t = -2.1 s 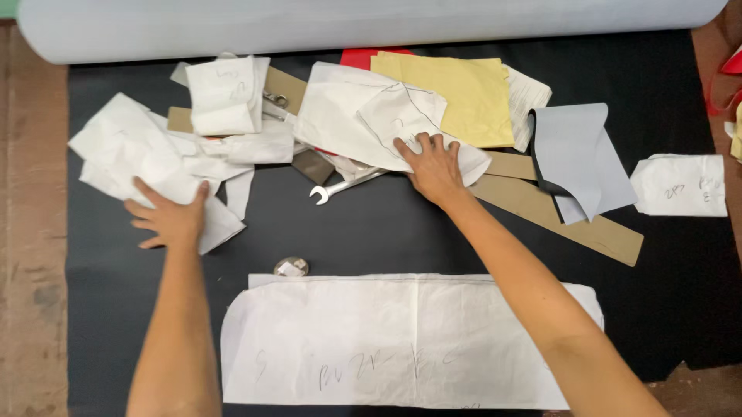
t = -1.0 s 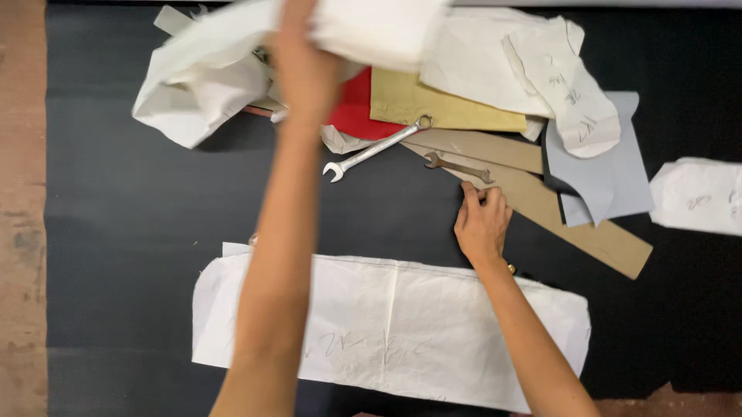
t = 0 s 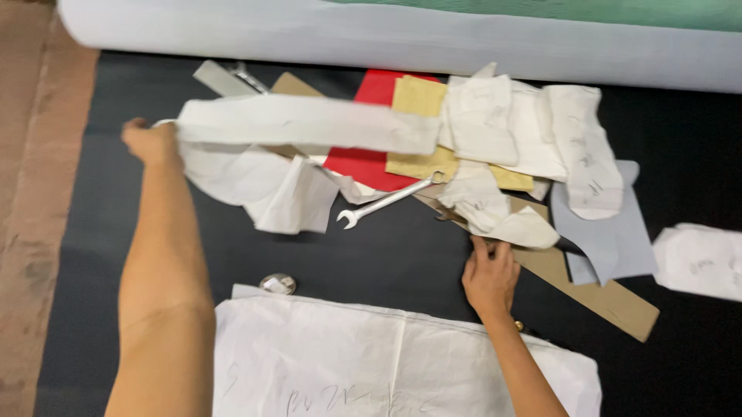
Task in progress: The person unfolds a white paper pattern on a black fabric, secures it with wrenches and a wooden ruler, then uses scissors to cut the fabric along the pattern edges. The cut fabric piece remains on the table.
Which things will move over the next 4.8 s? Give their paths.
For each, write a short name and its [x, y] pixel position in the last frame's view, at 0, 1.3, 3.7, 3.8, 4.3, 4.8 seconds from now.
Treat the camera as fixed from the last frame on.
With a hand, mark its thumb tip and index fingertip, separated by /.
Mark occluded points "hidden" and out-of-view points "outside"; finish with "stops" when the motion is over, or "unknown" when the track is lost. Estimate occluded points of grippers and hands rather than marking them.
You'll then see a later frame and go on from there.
large white paper pattern: [400, 365] [400, 365] [400, 365] [402, 379] [352, 389] [254, 367]
bunch of white paper pattern pieces: [272, 145] [514, 108] stops
dark rectangular block: hidden [325, 181] hidden hidden [346, 128] [346, 128]
left hand: [174, 120]/[137, 109] [381, 216]/[345, 169] [280, 235]/[271, 215] [242, 290]/[228, 274] outside/[274, 409] [312, 369]/[328, 347]
right hand: [473, 256]/[474, 234] [502, 217]/[525, 176] [456, 300]/[463, 272] [437, 334]/[441, 295] [351, 408]/[348, 397] [352, 363]/[347, 351]

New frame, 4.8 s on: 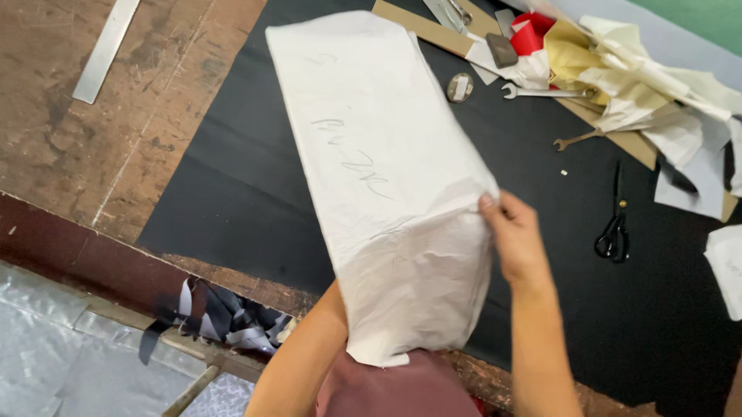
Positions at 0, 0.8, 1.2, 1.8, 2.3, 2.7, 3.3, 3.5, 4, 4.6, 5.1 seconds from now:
large white paper pattern: [383, 191] [406, 198] [339, 186] [321, 196] [338, 167] [357, 157] [331, 166] [326, 166] [302, 148] [299, 155] [298, 146]
red fabric piece: [531, 32] [531, 32] [531, 32] [531, 32] [531, 32] [531, 32] [531, 32] [531, 32] [531, 32] [577, 60] [576, 71]
brown cardboard ruler: [423, 29] [423, 29] [423, 29] [423, 29] [423, 29] [423, 29] [423, 29] [423, 29] [413, 19] [489, 38] [524, 51]
long curved cardboard ruler: [614, 133] [614, 133] [614, 133] [614, 133] [614, 133] [614, 133] [614, 133] [614, 133] [614, 133] [583, 108] [574, 104]
grey metal ruler: [446, 16] [446, 16] [446, 16] [446, 16] [446, 16] [446, 16] [446, 16] [446, 16] [446, 16] outside outside
dark rectangular block: [501, 50] [501, 50] [501, 50] [501, 50] [501, 50] [501, 50] [501, 50] [501, 50] [509, 35] [536, 14] outside
left hand: [408, 223]/[421, 215] [302, 148]/[294, 134] [239, 109]/[226, 103] [303, 228]/[291, 202] [228, 198]/[226, 189] [294, 161]/[279, 153] [251, 150]/[230, 126] [339, 160]/[328, 134] [315, 150]/[300, 127] [313, 152]/[299, 132] [310, 155]/[296, 131]
right hand: [483, 198]/[473, 195] [550, 190]/[551, 172] [455, 208]/[471, 186] [432, 198]/[427, 201] [427, 144]/[444, 102] [445, 164]/[459, 143] [479, 155]/[486, 142] [485, 117]/[510, 87] [436, 59]/[444, 20] [516, 67]/[523, 51] [445, 31]/outside

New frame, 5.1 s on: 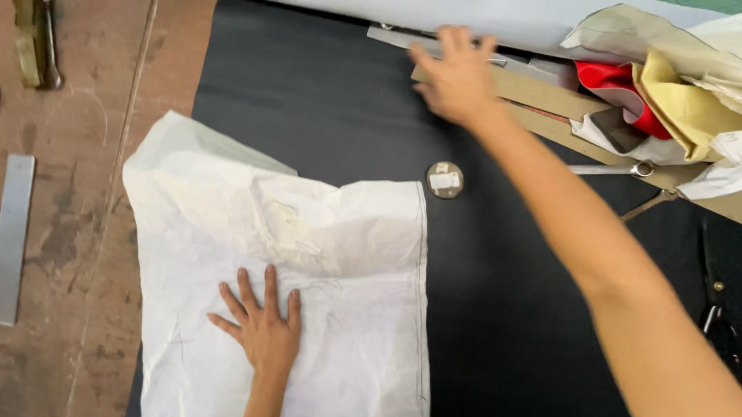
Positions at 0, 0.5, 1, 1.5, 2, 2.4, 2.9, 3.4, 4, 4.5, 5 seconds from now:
large white paper pattern: [278, 284] [262, 261] [271, 268] [269, 273] [303, 293] [311, 285] [317, 288] [313, 271] [318, 255] [339, 257] [345, 252]
silver combination wrench: [431, 70] [431, 70] [431, 70] [432, 50] [576, 202] [604, 222] stops
brown cardboard ruler: [539, 95] [528, 93] [568, 109] [553, 96] stops
grey metal ruler: [406, 41] [488, 59] [562, 79] [553, 76] [553, 76] [553, 76] [553, 76] [553, 76] [553, 76] hidden hidden
left hand: [295, 297]/[270, 272] [285, 303]/[262, 284] [291, 299]/[268, 276] [293, 298]/[269, 276] [320, 280]/[298, 250] [328, 275]/[307, 245] [332, 276]/[312, 245] [331, 274]/[311, 245] [333, 274]/[314, 242] [255, 364]/[224, 346] [322, 375]/[296, 346]
right hand: [424, 90]/[420, 51] [386, 54]/[378, 35] [479, 82]/[485, 69] [447, 67]/[461, 53] [584, 221]/[594, 221] [452, 184]/[459, 158] [525, 235]/[524, 213] [450, 130]/[456, 94] [378, 184]/[376, 146] [394, 159]/[396, 131] [402, 142]/[397, 114]

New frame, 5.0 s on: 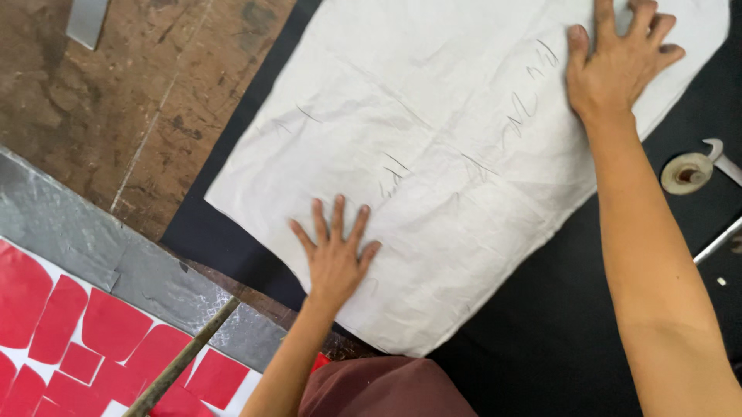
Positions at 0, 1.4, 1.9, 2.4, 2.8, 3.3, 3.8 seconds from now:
large white paper pattern: [446, 139] [443, 176] [422, 224] [385, 203] [381, 175] [383, 141] [398, 107]
left hand: [371, 240]/[359, 205] [347, 219]/[325, 183] [350, 211]/[328, 184] [388, 234]/[370, 192] [387, 229]/[370, 183] [426, 254]/[427, 212] [546, 111]/[560, 61]

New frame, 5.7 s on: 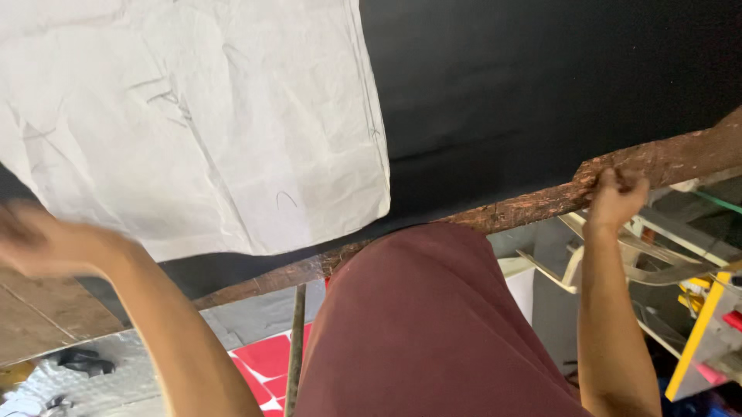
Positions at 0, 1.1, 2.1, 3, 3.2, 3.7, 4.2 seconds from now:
black fabric sheet: [475, 93] [430, 100] [447, 21] [433, 50] [428, 65] [435, 129] [424, 200]
left hand: [30, 247]/[14, 252] [202, 253]/[174, 266] [200, 251]/[166, 259] [192, 262]/[148, 284] [199, 263]/[149, 286] [207, 280]/[158, 305] [187, 310]/[157, 325]
right hand: [610, 160]/[620, 158] [651, 84]/[703, 79] [641, 93]/[687, 83] [629, 91]/[636, 102] [628, 97]/[641, 109] [621, 119]/[631, 133] [624, 125]/[640, 123]

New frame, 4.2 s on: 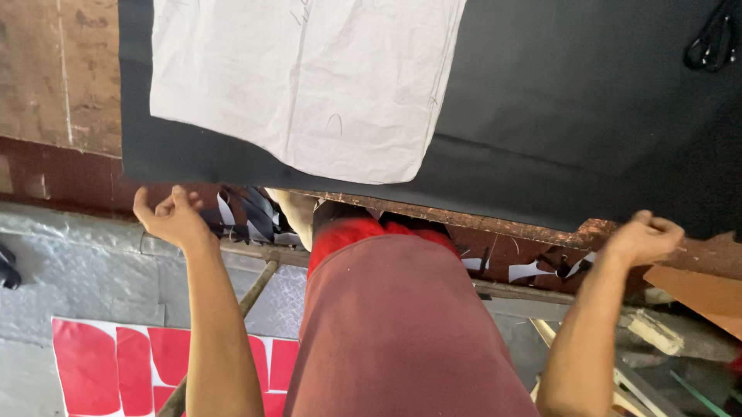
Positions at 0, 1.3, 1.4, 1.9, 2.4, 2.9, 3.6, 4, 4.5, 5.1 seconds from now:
large white paper pattern: [304, 75] outside outside outside [303, 46] [297, 29] [310, 69] [319, 79] [317, 82] [316, 32]
silver combination wrench: outside outside outside outside hidden hidden hidden outside [364, 139] [370, 143]
left hand: [181, 188]/[144, 188] [286, 64]/[279, 26] [316, 28]/outside outside outside [343, 167]/[359, 130] [344, 171]/[352, 135] [353, 172]/[354, 139] [356, 171]/[348, 142] [308, 78]/[286, 44]
right hand: [640, 209]/[654, 211] [390, 111]/[413, 68] [370, 105]/[395, 59] [397, 160]/[429, 134] [403, 196]/[430, 162] [412, 193]/[426, 156] unknown

